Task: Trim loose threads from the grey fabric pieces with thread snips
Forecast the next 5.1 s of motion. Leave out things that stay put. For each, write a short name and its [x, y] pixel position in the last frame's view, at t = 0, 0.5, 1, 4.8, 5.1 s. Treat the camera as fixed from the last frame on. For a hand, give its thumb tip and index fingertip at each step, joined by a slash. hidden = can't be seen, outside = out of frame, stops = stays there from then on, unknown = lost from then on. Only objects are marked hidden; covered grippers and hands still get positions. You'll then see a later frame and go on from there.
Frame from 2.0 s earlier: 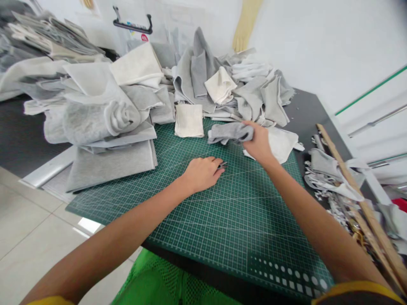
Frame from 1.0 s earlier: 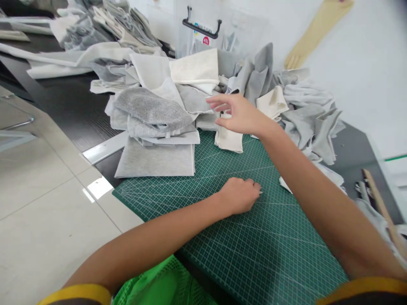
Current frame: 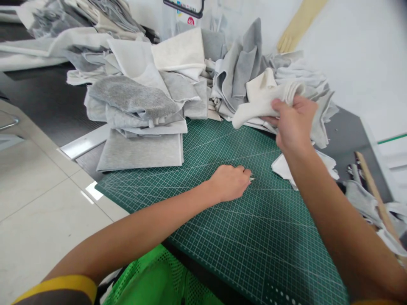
folded cream fabric square: [267, 103] [130, 98] stops
large grey fabric piece: hidden hidden hidden outside [329, 211]
blue thread snips: [251, 178] [250, 178] [250, 177] [238, 168] [232, 159]
left hand: [251, 182]/[246, 176] [250, 182]/[245, 178] [251, 181]/[246, 178] [241, 171]/[239, 165] [234, 163]/[233, 158]
right hand: [269, 103]/[267, 95] [168, 87]/[151, 51] [235, 125]/[230, 119] unknown

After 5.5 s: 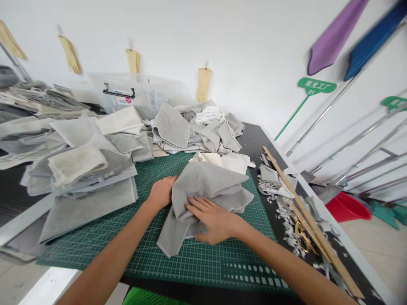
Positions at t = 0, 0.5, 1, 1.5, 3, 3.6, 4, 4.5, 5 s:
large grey fabric piece: [203, 197] [200, 205] [198, 216] [205, 233] [203, 234] [206, 241] stops
blue thread snips: [179, 181] [178, 181] [177, 181] [165, 167] [184, 249] [180, 243] [179, 243] [186, 246] [181, 243]
left hand: [177, 186]/[180, 181] [177, 185]/[179, 180] [179, 182]/[179, 178] [172, 169]/[170, 165] [198, 258]/[196, 238] [193, 251]/[189, 233] [190, 247]/[187, 231] [196, 251]/[193, 234] [191, 247]/[188, 232]
right hand: [195, 232]/[185, 203] [195, 221]/[198, 181] [198, 202]/[193, 197] [203, 212]/[199, 209] [201, 221]/[199, 206] stops

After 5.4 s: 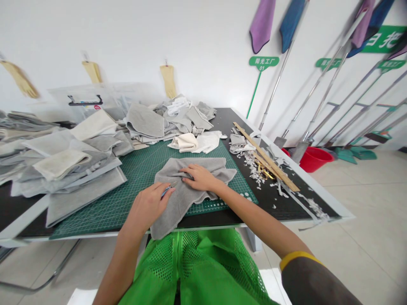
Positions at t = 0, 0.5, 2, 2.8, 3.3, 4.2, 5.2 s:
large grey fabric piece: [188, 191] [188, 190] [187, 191] [188, 191] [188, 190] [189, 186] [195, 175]
blue thread snips: [167, 191] [168, 192] [167, 191] [168, 191] [170, 188] [182, 173] [182, 168]
left hand: [174, 190]/[172, 185] [175, 192]/[173, 186] [174, 191]/[171, 183] [175, 191]/[173, 186] [176, 188]/[173, 182] [183, 177]/[182, 171] [186, 168]/[184, 165]
right hand: [183, 180]/[180, 171] [183, 180]/[180, 171] [183, 180]/[180, 171] [183, 180]/[180, 171] [183, 180]/[179, 171] [194, 180]/[189, 169] [205, 172]/[200, 168]

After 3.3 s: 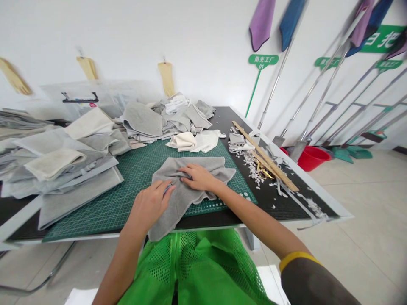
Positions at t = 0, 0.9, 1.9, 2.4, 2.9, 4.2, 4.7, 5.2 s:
large grey fabric piece: [186, 191] [187, 188] [193, 180] [192, 176] [188, 176] [188, 180] stops
blue thread snips: [168, 188] [180, 173] [180, 168] [175, 159] [162, 155] [158, 162] [160, 165] [161, 166]
left hand: [174, 188]/[171, 182] [181, 177]/[180, 171] [185, 167]/[182, 164] [178, 160]/[176, 159] [168, 158]/[165, 156] [161, 164]/[163, 160] [162, 167]/[166, 162] [162, 168]/[167, 164]
right hand: [181, 180]/[177, 170] [192, 180]/[188, 169] [204, 172]/[198, 168] stops

